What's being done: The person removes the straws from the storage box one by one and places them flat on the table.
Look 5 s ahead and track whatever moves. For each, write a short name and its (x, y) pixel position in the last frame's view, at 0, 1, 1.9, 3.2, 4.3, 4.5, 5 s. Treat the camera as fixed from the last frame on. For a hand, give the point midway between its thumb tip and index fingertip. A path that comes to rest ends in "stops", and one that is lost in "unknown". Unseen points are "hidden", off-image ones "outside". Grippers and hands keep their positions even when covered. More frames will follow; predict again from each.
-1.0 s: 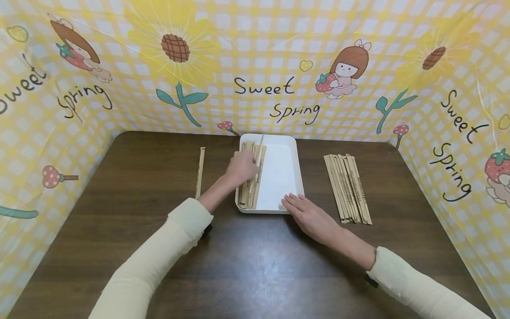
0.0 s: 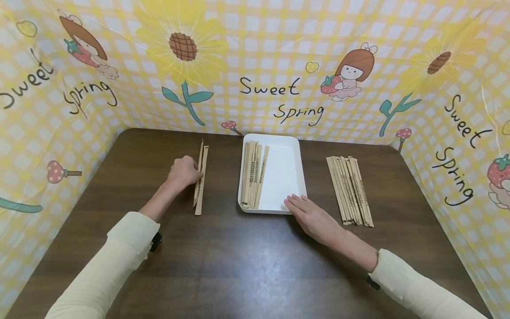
paper-wrapped straw: (262, 177) (262, 177) (263, 175) (232, 163) (186, 175) stops
left hand: (190, 175) (212, 165) (253, 174) (224, 160) (180, 172) (183, 170) (226, 161)

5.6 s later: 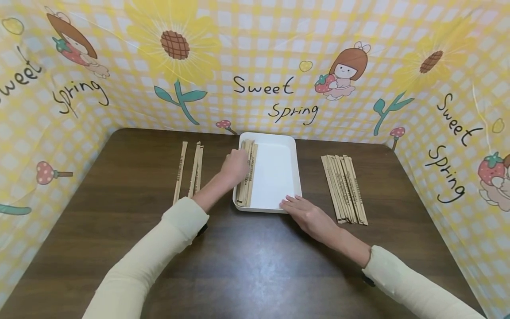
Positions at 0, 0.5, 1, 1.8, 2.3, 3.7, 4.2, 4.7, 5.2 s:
paper-wrapped straw: hidden hidden hidden (244, 168) (214, 170) (190, 174) stops
left hand: (236, 164) (241, 165) (244, 167) (233, 164) (208, 166) (207, 164) (234, 165) (240, 165) (244, 164)

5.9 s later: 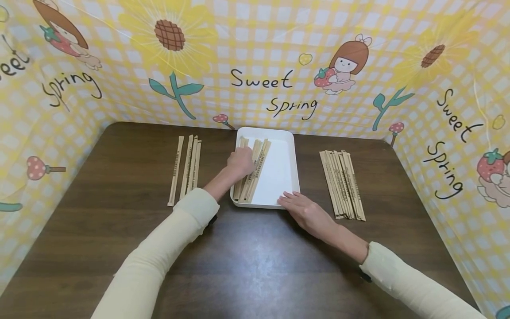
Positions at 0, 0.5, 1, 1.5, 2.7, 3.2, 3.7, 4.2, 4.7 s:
paper-wrapped straw: (249, 169) (250, 169) (244, 162) (221, 157) (183, 170) hidden hidden hidden hidden
left hand: (241, 164) (242, 164) (233, 155) (213, 154) (175, 166) (219, 154) (241, 162) (244, 167) (247, 167)

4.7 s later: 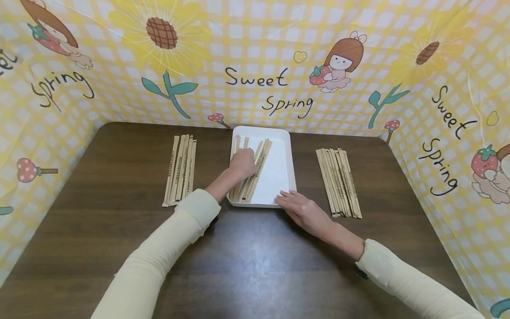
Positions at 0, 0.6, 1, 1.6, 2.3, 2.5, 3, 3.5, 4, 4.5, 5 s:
paper-wrapped straw: (250, 169) (245, 166) (226, 159) (181, 164) (173, 168) (173, 170) hidden hidden hidden hidden hidden
paper-wrapped straw: hidden (255, 169) (255, 169) (255, 169) (255, 169) (255, 169) (255, 169) (255, 169) (255, 168) (257, 169) (249, 157)
left hand: (243, 166) (239, 160) (219, 151) (174, 161) (168, 164) (173, 162) (221, 157) (242, 166) (245, 166) (248, 167) (237, 157)

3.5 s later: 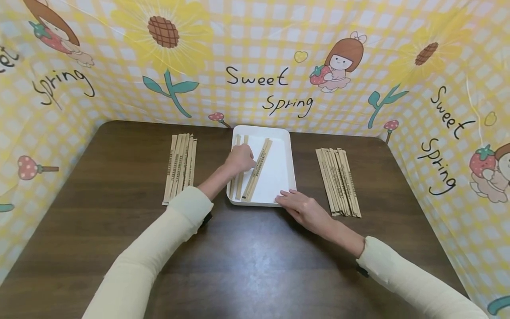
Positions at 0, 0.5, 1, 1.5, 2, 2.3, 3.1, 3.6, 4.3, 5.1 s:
paper-wrapped straw: (255, 168) (255, 167) (257, 168) (250, 156) (210, 151) (185, 154) (165, 164) (163, 167) stops
left hand: (242, 165) (245, 165) (248, 166) (237, 156) (203, 149) (179, 154) (158, 165) (168, 154) (242, 156) (249, 173)

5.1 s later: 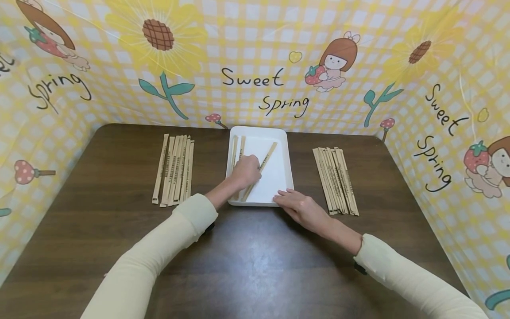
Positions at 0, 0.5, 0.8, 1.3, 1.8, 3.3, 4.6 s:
paper-wrapped straw: (259, 171) (247, 159) (216, 154) (179, 160) (163, 163) stops
left hand: (246, 173) (237, 156) (209, 148) (172, 153) (156, 162) (231, 161) (236, 165)

